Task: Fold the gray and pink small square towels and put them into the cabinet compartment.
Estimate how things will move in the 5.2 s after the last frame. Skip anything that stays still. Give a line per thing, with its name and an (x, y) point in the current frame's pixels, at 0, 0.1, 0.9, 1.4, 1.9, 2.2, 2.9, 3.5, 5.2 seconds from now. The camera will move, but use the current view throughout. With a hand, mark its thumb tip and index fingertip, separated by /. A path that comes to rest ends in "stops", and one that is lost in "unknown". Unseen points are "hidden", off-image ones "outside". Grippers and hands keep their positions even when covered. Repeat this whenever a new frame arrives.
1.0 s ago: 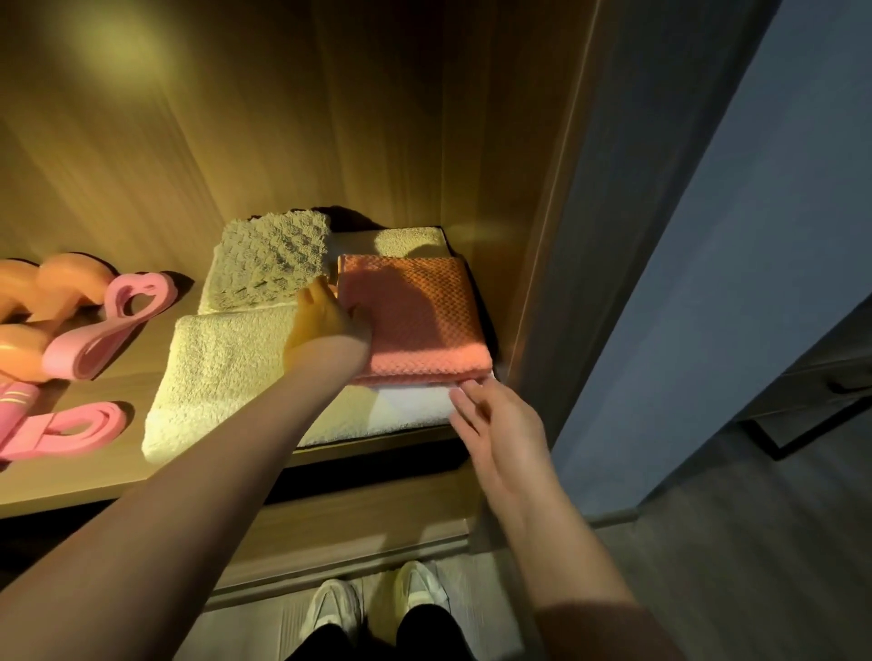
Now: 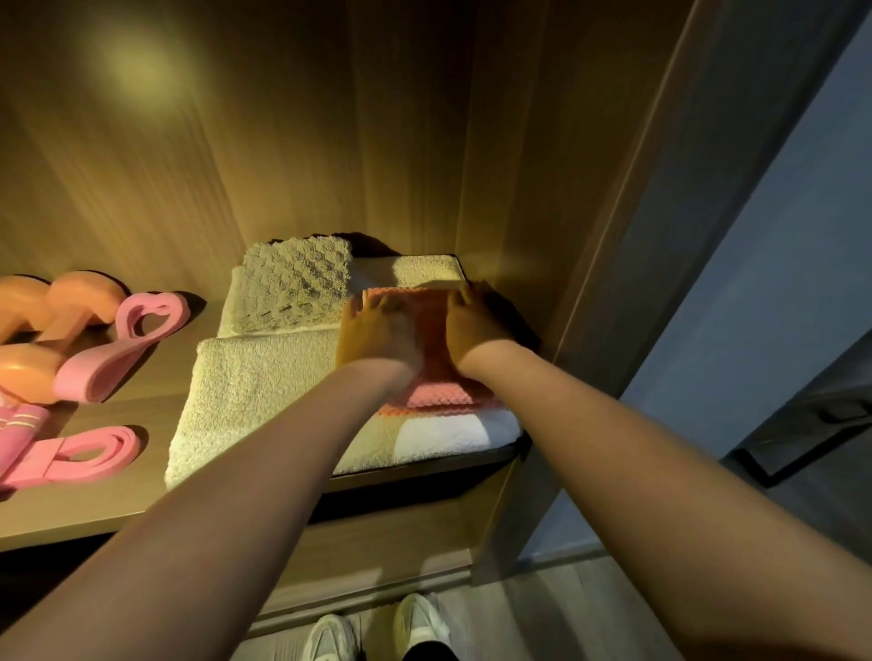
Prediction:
gray textured square towel: (293, 284) (293, 284) (293, 284) (293, 284) (293, 284) (293, 284) (293, 284) (290, 274) (262, 361)
left hand: (421, 325)/(412, 301) (432, 332)/(423, 289) (421, 374)/(404, 326) (403, 395)/(388, 347) (395, 448)/(377, 370) (396, 443)/(380, 364) (293, 356)/(283, 312) (273, 305)/(280, 285) (222, 354)/(212, 379)
right hand: (461, 320)/(460, 285) (431, 328)/(438, 294) (444, 355)/(465, 317) (441, 374)/(455, 395) (434, 446)/(433, 359) (433, 434)/(431, 356) (363, 343)/(374, 306) (334, 303)/(303, 255) (270, 359)/(266, 316)

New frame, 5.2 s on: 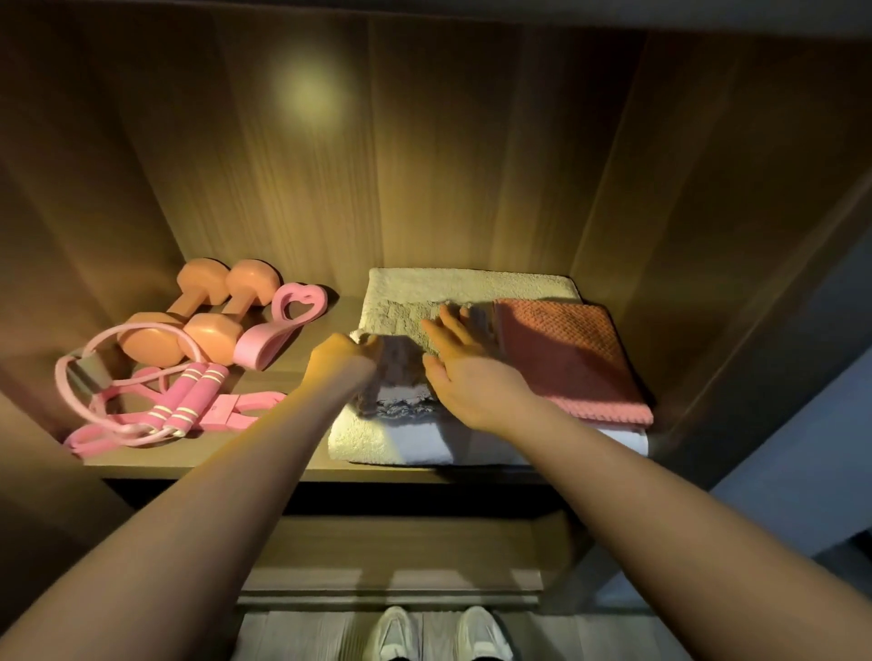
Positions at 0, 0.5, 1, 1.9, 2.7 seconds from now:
left hand: (377, 344)/(366, 365) (386, 327)/(366, 314) (477, 367)/(471, 324) (392, 468)/(403, 378) (395, 465)/(391, 371)
right hand: (426, 353)/(420, 315) (419, 372)/(418, 323) (515, 363)/(514, 331) (578, 455)/(579, 375) (564, 455)/(581, 394)

